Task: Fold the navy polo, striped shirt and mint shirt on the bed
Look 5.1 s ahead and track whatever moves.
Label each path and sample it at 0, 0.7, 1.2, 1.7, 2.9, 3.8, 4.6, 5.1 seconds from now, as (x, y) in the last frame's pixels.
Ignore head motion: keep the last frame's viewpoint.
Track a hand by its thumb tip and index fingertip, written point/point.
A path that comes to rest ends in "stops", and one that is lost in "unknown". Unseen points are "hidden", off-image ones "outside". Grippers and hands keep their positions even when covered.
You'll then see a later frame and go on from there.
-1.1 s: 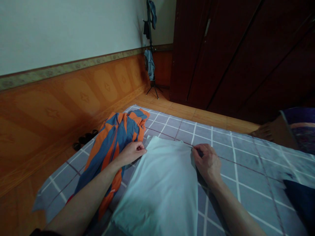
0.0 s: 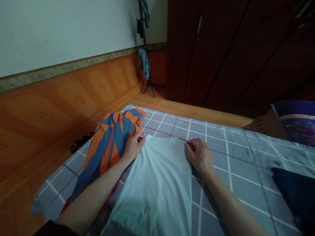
mint shirt: (157, 185) (157, 188) (161, 187) (159, 188) (160, 185) (169, 218) (173, 214) (172, 210)
left hand: (143, 139)/(143, 140) (144, 139)/(144, 139) (131, 233)/(128, 234) (131, 216)/(135, 213) (125, 199)/(125, 186) outside outside/(171, 206) (161, 224)/(161, 180)
right hand: (188, 144)/(187, 143) (188, 143)/(187, 141) (190, 159)/(191, 164) outside outside outside (179, 186)/(181, 164) (173, 173)/(175, 154)

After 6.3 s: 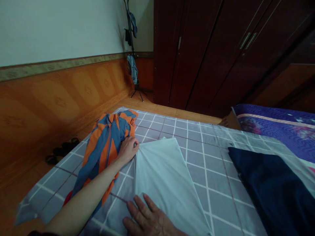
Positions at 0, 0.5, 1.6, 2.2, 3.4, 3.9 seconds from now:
mint shirt: (165, 184) (162, 185) (172, 182) outside outside outside
orange and blue striped shirt: (104, 149) (104, 149) (196, 167) hidden outside hidden
left hand: (137, 144)/(138, 145) (142, 145)/(142, 141) (166, 145)/(162, 143) (258, 142)/(248, 139) outside outside
right hand: outside/(125, 222) (195, 235)/(191, 213) unknown

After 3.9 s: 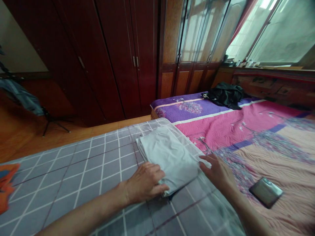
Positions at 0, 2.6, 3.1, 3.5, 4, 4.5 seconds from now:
mint shirt: (168, 156) (8, 187) stops
orange and blue striped shirt: (153, 189) outside outside outside outside outside
left hand: (168, 190)/(162, 183) outside unknown

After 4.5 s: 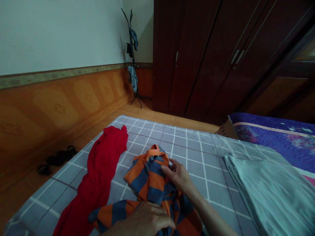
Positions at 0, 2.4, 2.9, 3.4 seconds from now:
orange and blue striped shirt: (152, 187) (181, 159) (176, 172) (172, 181)
left hand: outside/(175, 235) (135, 80)/(134, 83) unknown
right hand: (166, 164)/(167, 163) (300, 93)/(292, 99) unknown

